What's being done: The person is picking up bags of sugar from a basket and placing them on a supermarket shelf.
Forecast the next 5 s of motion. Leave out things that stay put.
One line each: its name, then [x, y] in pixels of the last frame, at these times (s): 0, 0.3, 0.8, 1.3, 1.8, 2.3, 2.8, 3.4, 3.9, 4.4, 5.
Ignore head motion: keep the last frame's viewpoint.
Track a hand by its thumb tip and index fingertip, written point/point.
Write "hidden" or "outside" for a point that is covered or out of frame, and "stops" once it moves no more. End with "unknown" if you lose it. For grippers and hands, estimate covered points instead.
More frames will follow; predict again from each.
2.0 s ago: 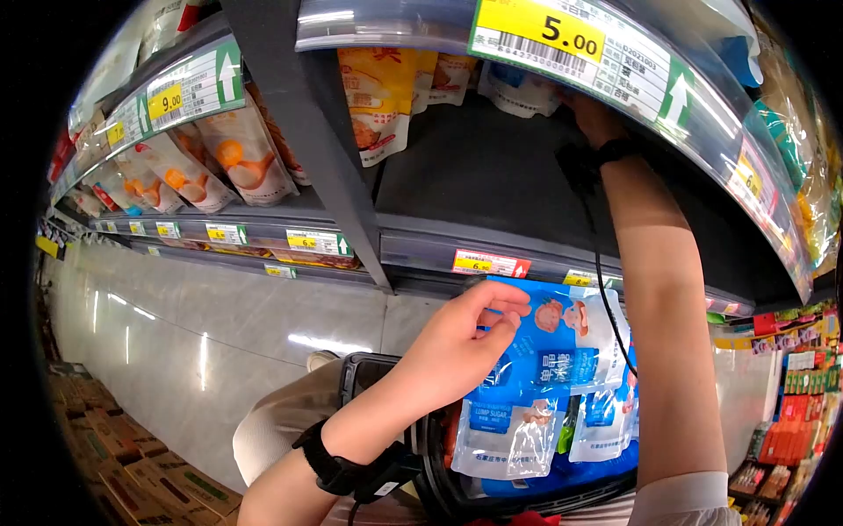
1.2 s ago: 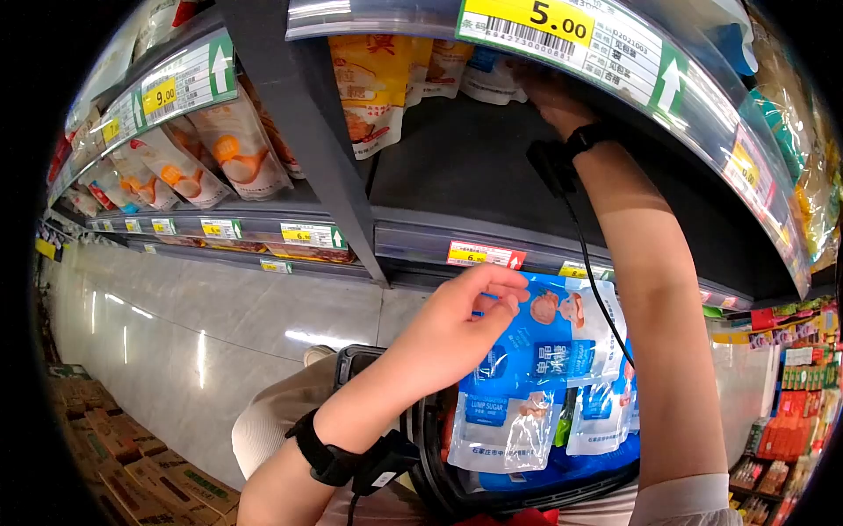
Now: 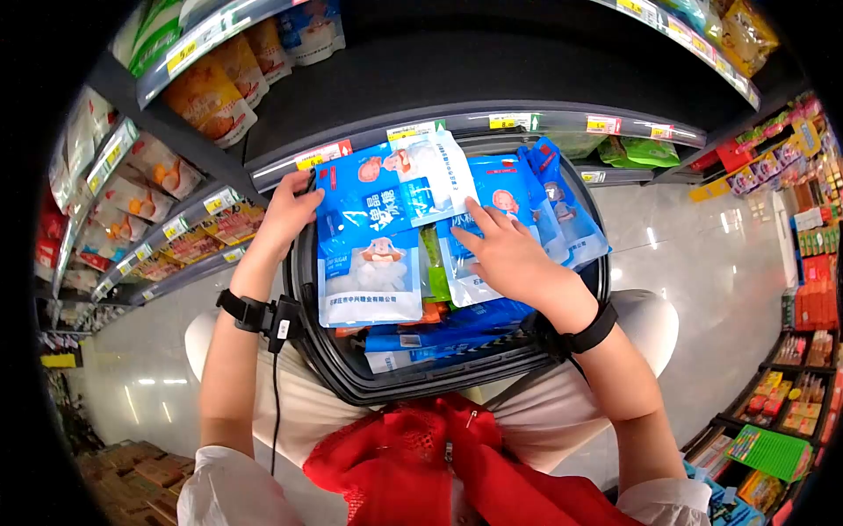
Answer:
blue and white lump sugar bag: [393, 192] [389, 177] [434, 222] [372, 213] [410, 200] [412, 190] [411, 223] stops
left hand: [320, 184]/[312, 171] [358, 201]/[363, 190] [348, 229]/[363, 210] [289, 188]/[259, 148] [381, 240]/[389, 212] [386, 245]/[385, 214] [376, 219]/[388, 224] [393, 249]/[400, 234] unknown
right hand: [474, 258]/[459, 224] [486, 240]/[467, 218] [477, 212]/[478, 142] [460, 212]/[446, 197] [459, 205]/[443, 211] [439, 227]/[432, 214] [437, 230]/[434, 230] [435, 236]/[435, 236] stops

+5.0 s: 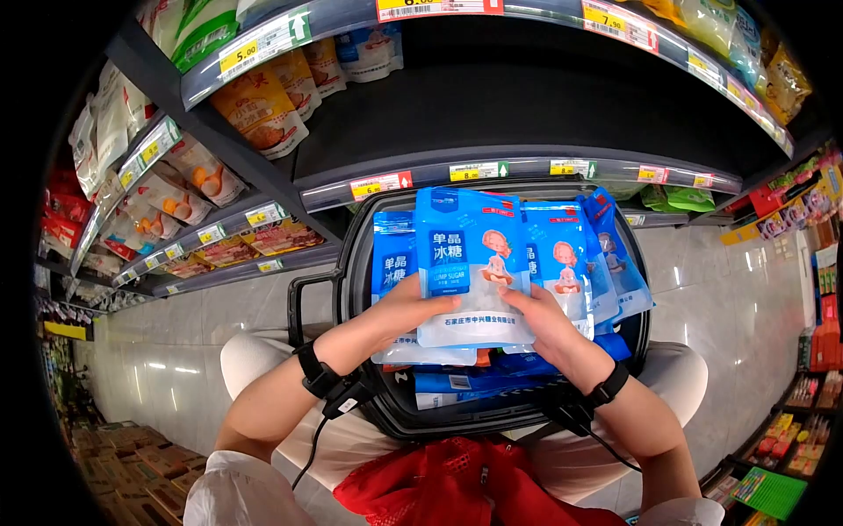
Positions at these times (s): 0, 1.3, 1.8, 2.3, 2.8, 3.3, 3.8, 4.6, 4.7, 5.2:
blue and white lump sugar bag: [474, 268] hidden [474, 268] [495, 226] [473, 197] [340, 72] [332, 68] stops

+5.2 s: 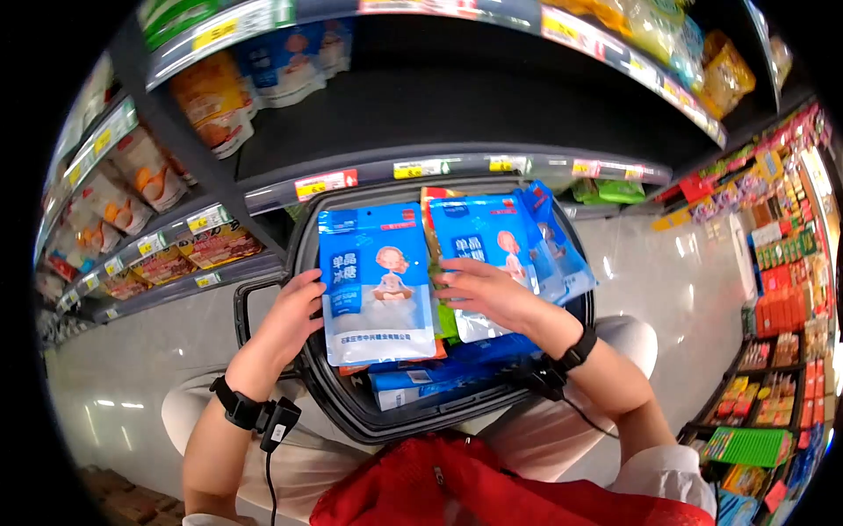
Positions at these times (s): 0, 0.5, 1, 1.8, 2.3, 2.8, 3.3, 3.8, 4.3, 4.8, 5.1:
blue and white lump sugar bag: [377, 283] [398, 276] [441, 250] [436, 264] [415, 218] [422, 232] [427, 207] [337, 201] [209, 223] [180, 227] [181, 214]
yellow and white sugar pouch: [213, 103] [213, 103] [213, 103] [213, 103] [213, 103] [213, 103] [213, 103] [213, 103] [234, 93] [209, 116] [204, 131]
left hand: [322, 280]/[325, 268] [370, 282]/[373, 266] [416, 298]/[410, 258] [410, 250]/[413, 250] [403, 252]/[405, 241] [427, 300]/[425, 260] [419, 300]/[420, 257] [294, 307]/[337, 246] [194, 306]/[245, 277] [163, 300]/[213, 247] [164, 294]/[212, 234]
right hand: [448, 271]/[440, 264] [455, 284]/[452, 251] [461, 288]/[453, 261] [474, 254]/[457, 254] [461, 267]/[442, 258] [452, 295]/[447, 272] [462, 269]/[450, 254] [364, 185]/[355, 184] [252, 94]/[261, 83] [239, 106]/[236, 95] [234, 121]/[232, 109]

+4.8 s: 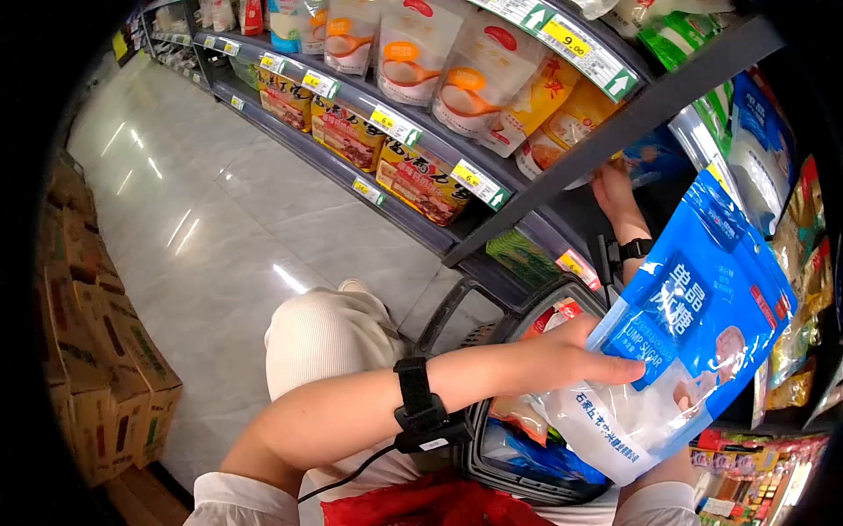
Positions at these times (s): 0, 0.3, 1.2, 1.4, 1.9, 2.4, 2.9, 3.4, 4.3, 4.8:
blue and white lump sugar bag: [672, 329] [695, 341] [660, 339] [662, 323] [632, 177] [620, 175] [616, 140] [607, 143] [609, 152] [609, 152]
blue and white lump sugar bag: [598, 406] [598, 406] [598, 406] [598, 406] [598, 406] [598, 406] [598, 406] [598, 406] [591, 402] [563, 394]
yellow and white sugar pouch: [573, 125] [560, 129] [589, 145] stops
left hand: [645, 371]/[649, 347] [656, 374]/[659, 342] [630, 346]/[625, 336] [635, 328]/[622, 305] [642, 287]/[633, 280] [644, 283]/[638, 283] unknown
right hand: [594, 150]/[595, 135] [582, 155]/[586, 142] [674, 344]/[652, 325] [665, 324]/[657, 318] [640, 172]/[635, 169] [613, 183]/[619, 165] [577, 160]/[581, 150] [582, 155]/[581, 153] [647, 415]/[643, 404] [609, 411]/[618, 399]

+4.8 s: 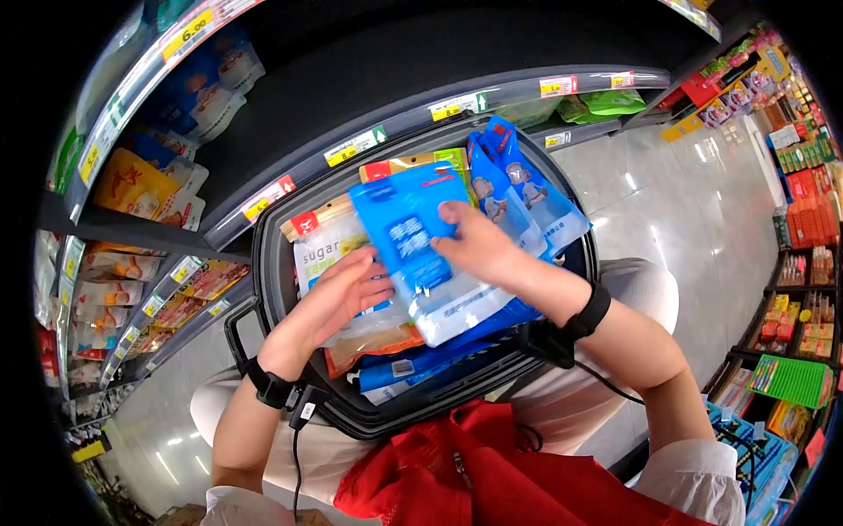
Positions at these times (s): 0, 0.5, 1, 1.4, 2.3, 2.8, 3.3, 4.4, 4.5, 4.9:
blue and white lump sugar bag: [432, 250] [385, 262] [378, 280] [357, 237] [369, 258] [360, 263] [318, 143] [224, 104] [223, 105] [209, 111]
left hand: [367, 253]/[385, 251] [340, 237]/[352, 222] [336, 262]/[360, 257] [345, 288]/[337, 252] [351, 272]/[360, 260] [330, 298]/[325, 265] [201, 224]/[209, 205] [169, 284]/[183, 268] stops
right hand: [432, 242]/[446, 207] [419, 241]/[426, 198] [405, 267]/[395, 265] [403, 279]/[395, 247] [406, 249]/[396, 238] [390, 299]/[382, 274] [328, 188]/[329, 161] [230, 106]/[229, 101] [229, 106]/[231, 99] [226, 102]/[237, 83]

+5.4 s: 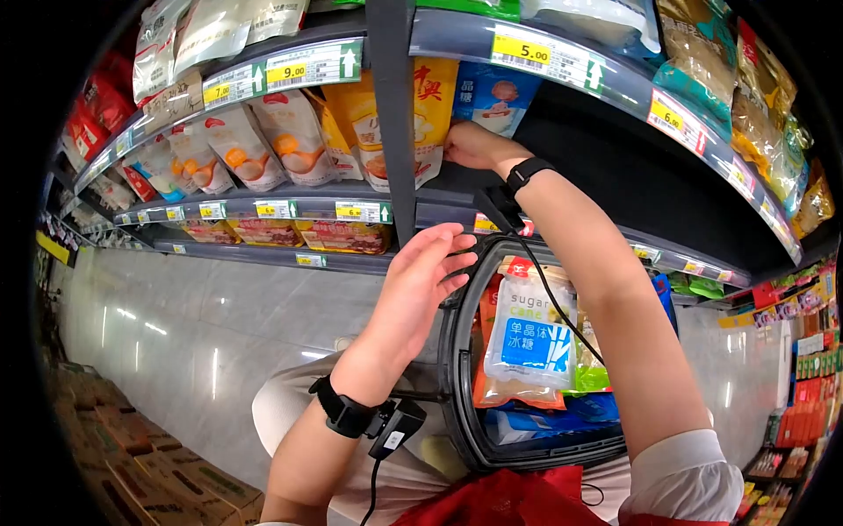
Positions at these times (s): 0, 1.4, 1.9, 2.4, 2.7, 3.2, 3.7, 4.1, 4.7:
blue and white lump sugar bag: [649, 336] [649, 336] [649, 336] [651, 346] [650, 341] [655, 336] [640, 313] [609, 313] [605, 324]
left hand: [448, 231]/[460, 225] [457, 228]/[468, 221] [554, 252]/[559, 245] [568, 285]/[572, 284] [572, 287]/[574, 288] [574, 290]/[578, 288] [609, 325]/[607, 326] [598, 356]/[584, 322] [586, 345]/[582, 314]
right hand: [430, 137]/[413, 124] [466, 136]/[458, 132] [646, 226]/[632, 223] [657, 324]/[657, 327] [644, 339]/[651, 343] [663, 336]/[666, 336] [668, 335]/[652, 329] [633, 354]/[622, 343] [637, 350]/[632, 340]

